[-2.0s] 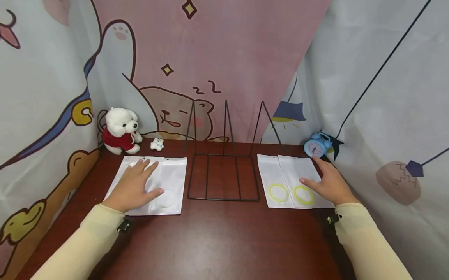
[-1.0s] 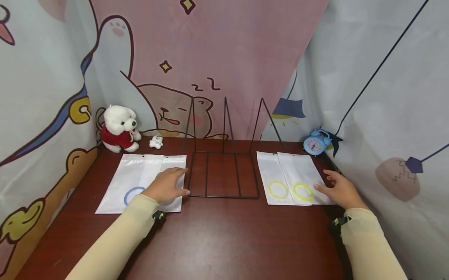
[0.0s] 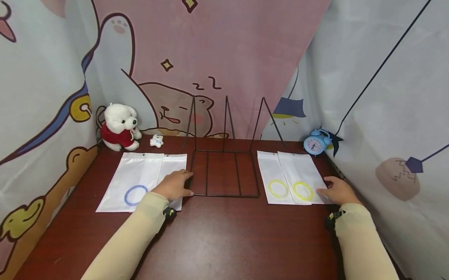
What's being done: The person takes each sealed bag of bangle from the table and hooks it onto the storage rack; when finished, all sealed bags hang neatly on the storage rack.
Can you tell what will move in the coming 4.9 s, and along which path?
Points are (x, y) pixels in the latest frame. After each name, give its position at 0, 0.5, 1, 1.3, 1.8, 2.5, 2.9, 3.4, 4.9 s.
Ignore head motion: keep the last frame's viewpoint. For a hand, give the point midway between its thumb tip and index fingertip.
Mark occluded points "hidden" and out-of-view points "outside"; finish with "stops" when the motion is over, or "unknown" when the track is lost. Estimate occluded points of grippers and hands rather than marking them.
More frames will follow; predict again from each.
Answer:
white sealed bag with yellow bangle: (303, 178) (303, 178) (303, 178) (304, 176) (303, 169) (304, 153) (302, 152) (300, 151) (303, 170)
right hand: (328, 186) (328, 187) (330, 184) (329, 182) (331, 173) (329, 160) (326, 159) (324, 157) (323, 167)

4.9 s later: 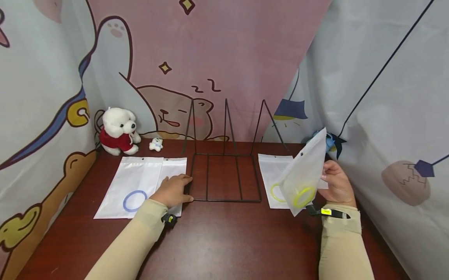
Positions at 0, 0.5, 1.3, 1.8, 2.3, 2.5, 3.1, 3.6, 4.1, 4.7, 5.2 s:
white sealed bag with yellow bangle: (305, 174) (293, 171) (284, 162) (280, 162) (279, 162) (279, 161) (277, 160) (275, 155) (273, 149) (271, 141) (270, 136)
right hand: (327, 171) (317, 168) (311, 165) (301, 172) (297, 175) (297, 174) (297, 172) (296, 166) (295, 162) (295, 159) (294, 158)

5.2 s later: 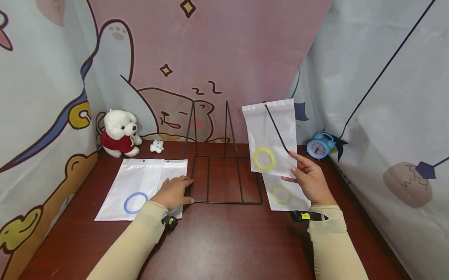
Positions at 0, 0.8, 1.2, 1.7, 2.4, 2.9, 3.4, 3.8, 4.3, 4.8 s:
white sealed bag with yellow bangle: (271, 138) (269, 135) (264, 131) stops
white sealed bag with yellow bangle: (283, 187) (283, 187) (283, 187) (283, 187) (283, 187) (283, 187) (286, 183) (286, 181) (288, 178) (292, 169)
right hand: (295, 160) (290, 162) (293, 161) (309, 167) (306, 187) (303, 190) (303, 191) (303, 192) (306, 185) (311, 177)

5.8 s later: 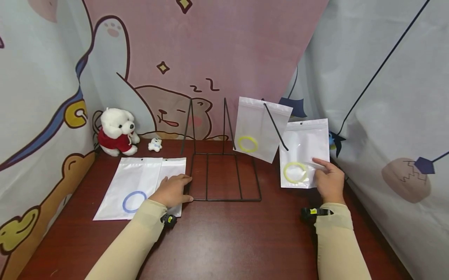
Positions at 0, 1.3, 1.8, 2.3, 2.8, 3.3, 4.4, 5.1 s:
white sealed bag with yellow bangle: (304, 153) (312, 151) (301, 152) (300, 151) (297, 150) (286, 152) (253, 171) (248, 170)
right hand: (324, 165) (322, 162) (314, 161) (313, 160) (310, 160) (302, 162) (276, 175) (271, 176)

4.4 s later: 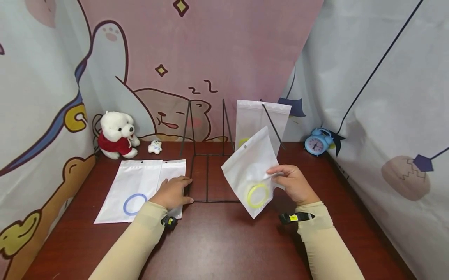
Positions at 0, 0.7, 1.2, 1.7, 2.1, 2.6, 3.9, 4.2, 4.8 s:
white sealed bag with yellow bangle: (253, 171) (248, 171) (242, 169) (243, 167) (243, 165) (241, 166) (242, 142) (242, 138) (240, 131)
right hand: (275, 175) (271, 177) (268, 176) (270, 176) (271, 179) (273, 183) (272, 167) (272, 166) (267, 164)

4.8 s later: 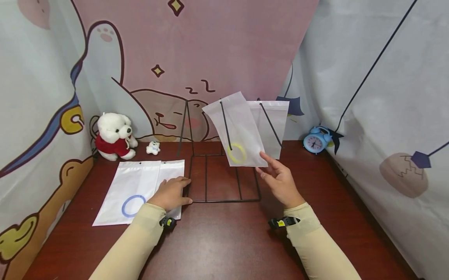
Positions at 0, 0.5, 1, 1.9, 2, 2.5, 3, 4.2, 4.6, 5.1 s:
white sealed bag with yellow bangle: (236, 131) (231, 132) (223, 129) stops
white sealed bag with blue bangle: (128, 192) (128, 192) (128, 192) (128, 192) (128, 192) (128, 192) (128, 192) (131, 190) (132, 185) (134, 180)
right hand: (266, 163) (259, 168) (259, 169) (263, 188) stops

